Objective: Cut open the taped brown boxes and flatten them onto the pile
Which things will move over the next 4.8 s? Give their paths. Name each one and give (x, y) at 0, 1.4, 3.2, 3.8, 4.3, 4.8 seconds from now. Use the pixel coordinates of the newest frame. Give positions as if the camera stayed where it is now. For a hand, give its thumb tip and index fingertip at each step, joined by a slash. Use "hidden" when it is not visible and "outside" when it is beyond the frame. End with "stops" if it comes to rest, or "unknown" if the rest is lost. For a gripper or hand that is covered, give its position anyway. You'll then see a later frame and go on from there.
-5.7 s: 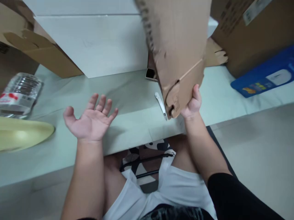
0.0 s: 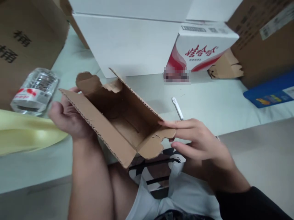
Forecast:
white utility knife: (177, 108) (177, 108) (177, 108) (177, 104) (214, 89) (202, 120)
taped brown box with torn label: (120, 119) (145, 108) (151, 98) (147, 99) (152, 99) (157, 98)
right hand: (172, 143)/(169, 145) (176, 123)/(167, 114) (174, 118)/(164, 106) (178, 107)/(176, 103) (204, 96)/(194, 86) (188, 121)/(179, 108)

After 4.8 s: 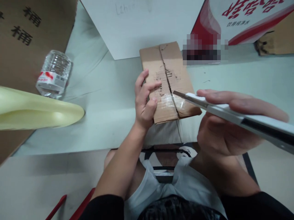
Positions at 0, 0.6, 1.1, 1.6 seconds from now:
white utility knife: (234, 117) (226, 115) (230, 113) (252, 99)
right hand: (210, 120)/(198, 98) (194, 116)/(185, 98) (184, 115)/(176, 93) (265, 91)/(249, 71)

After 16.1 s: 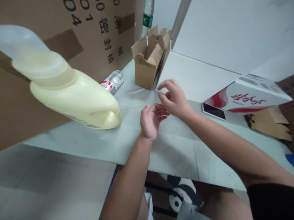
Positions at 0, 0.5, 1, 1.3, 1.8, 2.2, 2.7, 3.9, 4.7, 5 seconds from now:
taped brown box: (147, 63) (148, 68) (183, 132) (197, 139) (202, 137) (200, 136) (198, 145) (172, 135) (185, 139) (205, 151)
left hand: (147, 101)/(163, 110) (138, 106)/(146, 111) (143, 103)/(149, 100) (163, 100)/(184, 107) (189, 110)/(185, 117) (190, 114)/(184, 111) (197, 129)/(189, 124) (178, 117)/(178, 121) (181, 122)/(187, 125) (193, 123)/(188, 123)
right hand: (161, 93)/(159, 91) (154, 81)/(150, 78) (234, 186)/(219, 180) (235, 202)/(230, 196) (220, 174)/(216, 160) (215, 182)/(219, 171) (238, 217)/(245, 207) (215, 194)/(215, 193) (243, 207)/(239, 199) (269, 218)/(249, 193)

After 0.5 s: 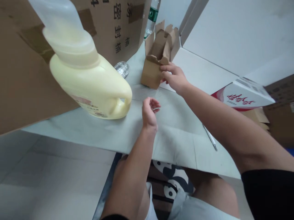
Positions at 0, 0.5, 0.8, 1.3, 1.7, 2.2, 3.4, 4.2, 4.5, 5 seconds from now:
taped brown box: (155, 62) (188, 122) (198, 130) (201, 128) (199, 129) (196, 138) (172, 129) (184, 133) (202, 141) (202, 148)
left hand: (146, 97)/(155, 102) (155, 93)/(158, 92) (173, 92)/(192, 100) (196, 103)/(191, 110) (194, 108)/(188, 105) (200, 121)/(192, 118) (181, 111)/(183, 114) (184, 115)/(191, 118) (195, 117)/(191, 117) (217, 167)/(219, 156)
right hand: (161, 75)/(157, 72) (234, 166)/(221, 162) (231, 181)/(228, 176) (217, 161)/(215, 148) (213, 168)/(218, 157) (228, 198)/(235, 189) (210, 180)/(210, 179) (233, 189)/(230, 183) (257, 192)/(241, 174) (236, 188)/(229, 168)

